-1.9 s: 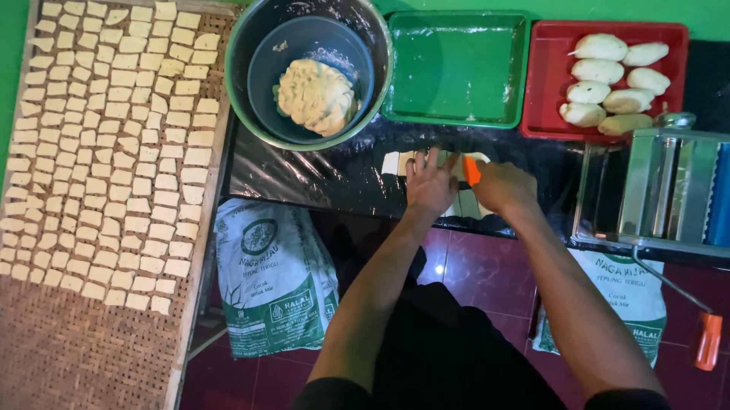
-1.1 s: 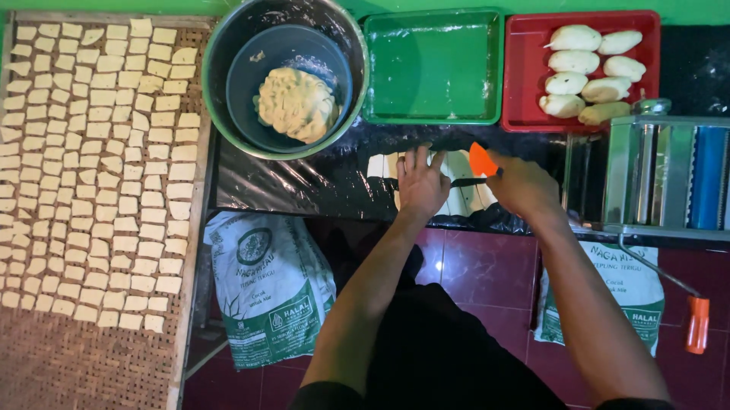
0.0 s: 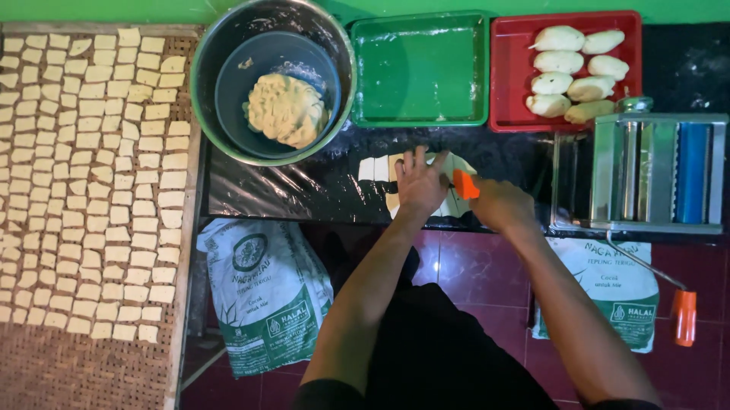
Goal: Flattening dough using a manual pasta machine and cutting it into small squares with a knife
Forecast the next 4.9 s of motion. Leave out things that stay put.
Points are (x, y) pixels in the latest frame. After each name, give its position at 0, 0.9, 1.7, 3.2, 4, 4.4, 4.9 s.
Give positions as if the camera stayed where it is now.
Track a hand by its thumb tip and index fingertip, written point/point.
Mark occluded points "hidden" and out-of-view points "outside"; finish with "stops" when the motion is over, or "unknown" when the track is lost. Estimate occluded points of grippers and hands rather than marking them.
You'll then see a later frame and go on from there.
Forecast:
orange plastic spatula: (467, 186) (516, 160) (475, 163) (544, 162) stops
irregular dough scrap: hidden (499, 189) (499, 189) (499, 189) (507, 169) (502, 181) (524, 165)
left hand: (444, 177)/(446, 155) (458, 173)/(466, 154) (463, 176)/(465, 161) (482, 175)/(486, 172) (498, 173)/(496, 166) (496, 189)/(492, 186) (398, 207)/(396, 183)
right hand: (476, 199)/(473, 185) (528, 188)/(529, 158) (490, 188)/(484, 164) (505, 193)/(515, 184) (517, 175)/(519, 172) (508, 185)/(515, 179) (534, 169)/(531, 161)

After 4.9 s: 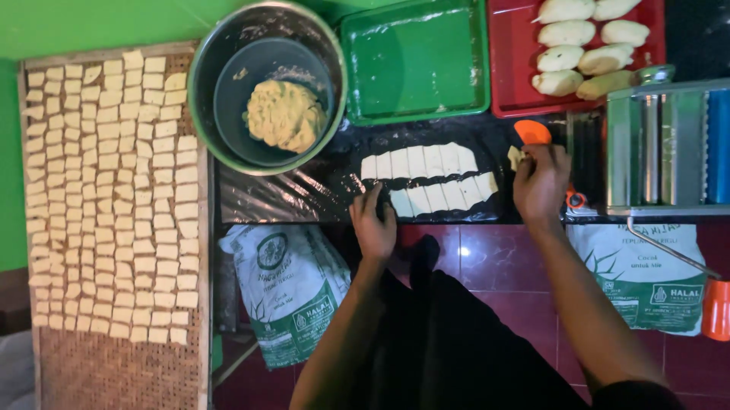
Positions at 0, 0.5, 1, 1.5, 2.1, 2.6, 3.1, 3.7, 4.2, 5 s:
small dough square: (436, 198) (425, 198) (415, 199) (400, 197) (256, 198) (159, 155) (161, 144) (160, 145) hidden hidden
small dough square: (401, 204) (400, 205) (398, 206) (380, 212) (263, 235) (206, 240) (199, 227) (197, 213) (174, 146) (192, 91)
left hand: (387, 208)/(383, 184) (388, 201)/(391, 197) (392, 205)/(392, 199) (373, 206)/(373, 198) (248, 222)/(252, 215) (191, 236)/(197, 231) (183, 224)/(188, 218) (181, 213)/(182, 207) (156, 152)/(156, 147) (160, 95)/(160, 89)
right hand: (524, 161)/(520, 152) (421, 202)/(416, 190) (420, 197)/(417, 188) (406, 193)/(407, 188) (268, 189)/(262, 185) (170, 146)/(163, 144) (163, 139)/(167, 144) (158, 136)/(159, 140) (172, 143)/(178, 141) (190, 84)/(193, 82)

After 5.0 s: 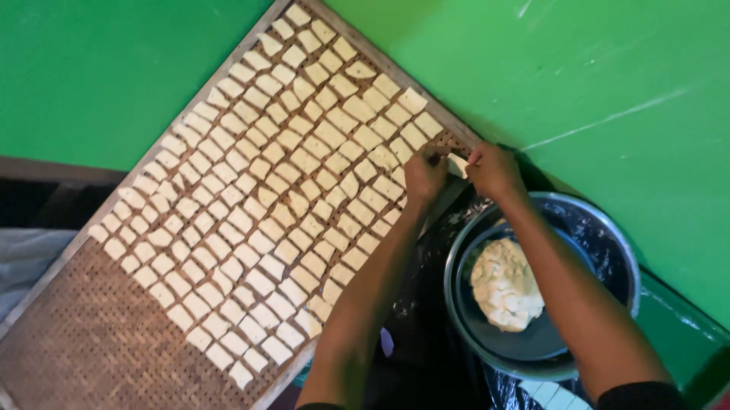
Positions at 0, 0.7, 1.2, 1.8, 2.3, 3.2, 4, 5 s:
small dough square: (457, 165) (457, 152) stops
small dough square: (565, 404) (565, 404) (565, 404) (565, 404) (565, 404) outside (430, 266) (423, 201)
left hand: (445, 162)/(447, 154) (444, 150)/(444, 144) (444, 226)/(447, 220) (467, 358)/(473, 357) outside/(533, 406) (490, 389)/(491, 376) (415, 269)/(416, 257) (414, 203)/(411, 205)
right hand: (470, 168)/(471, 166) (472, 157)/(469, 154) (511, 210)/(510, 204) outside outside (518, 403)/(525, 400) (439, 263)/(439, 257) (434, 195)/(433, 198)

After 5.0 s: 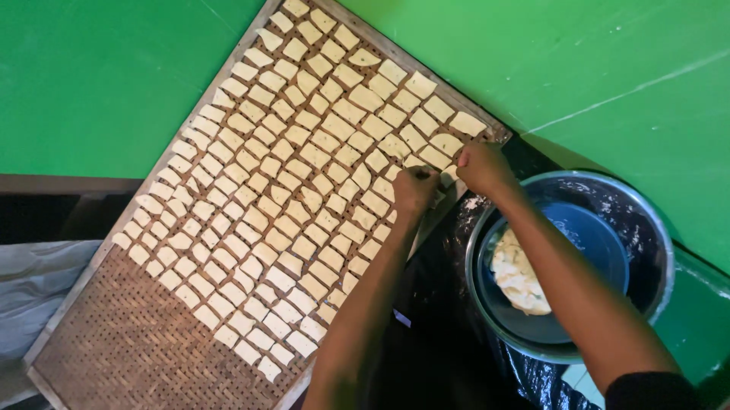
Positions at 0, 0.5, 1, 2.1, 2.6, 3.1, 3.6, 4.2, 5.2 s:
small dough square: (449, 174) (449, 176) (455, 146) stops
small dough square: hidden hidden hidden (617, 368) (617, 368) (605, 370) (617, 391) (491, 262) (473, 135)
small dough square: hidden hidden hidden (603, 362) (603, 362) (597, 364) (565, 372) (465, 271) hidden
left hand: (441, 177)/(437, 179) (438, 182)/(434, 179) (448, 205)/(440, 203) (571, 377)/(570, 369) (591, 380)/(610, 355) (595, 357)/(595, 358) (567, 359)/(572, 359) (475, 259)/(481, 250) (458, 139)/(454, 142)
right hand: (461, 167)/(460, 170) (462, 169)/(461, 170) (508, 167)/(498, 161) (624, 375)/(634, 357) (615, 366)/(623, 356) (602, 368)/(610, 359) (615, 390)/(615, 380) (500, 258)/(500, 252) (480, 133)/(481, 132)

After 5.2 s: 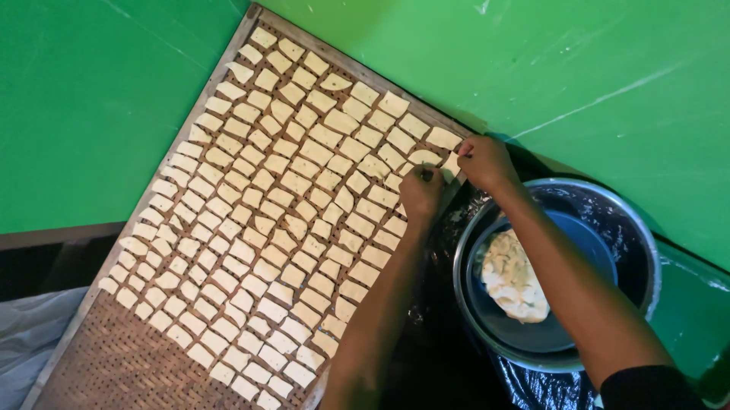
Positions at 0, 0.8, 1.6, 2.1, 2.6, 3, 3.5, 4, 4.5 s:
small dough square: (453, 163) (451, 167) (452, 142) stops
small dough square: hidden hidden (392, 318) (343, 347) (281, 381) (277, 385) outside stops
left hand: (437, 171)/(433, 173) (438, 184)/(433, 180) (383, 320)/(379, 306) (327, 357)/(319, 346) (275, 402)/(268, 394) (265, 406)/(266, 397) outside outside outside
right hand: (459, 161)/(460, 159) (461, 153)/(461, 155) (402, 317)/(399, 309) (354, 347)/(353, 335) (290, 368)/(286, 364) (286, 375)/(284, 370) (303, 387)/(303, 381) outside outside

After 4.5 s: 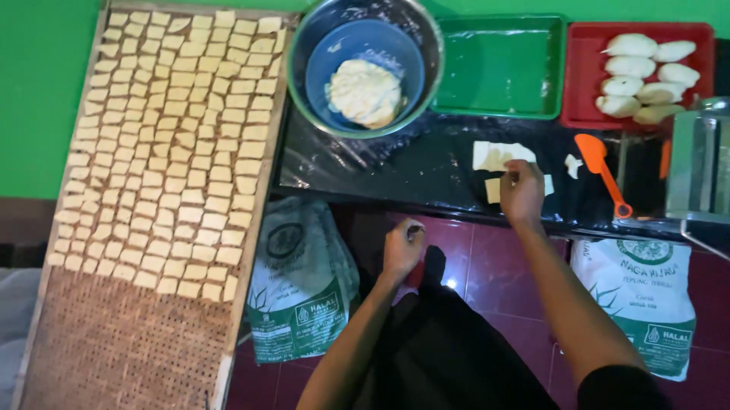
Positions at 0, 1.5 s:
small dough square: (481, 155) (445, 187)
left hand: (422, 234)/(423, 230) (447, 186)/(444, 177)
right hand: (509, 177)/(506, 168) (489, 149)/(491, 135)

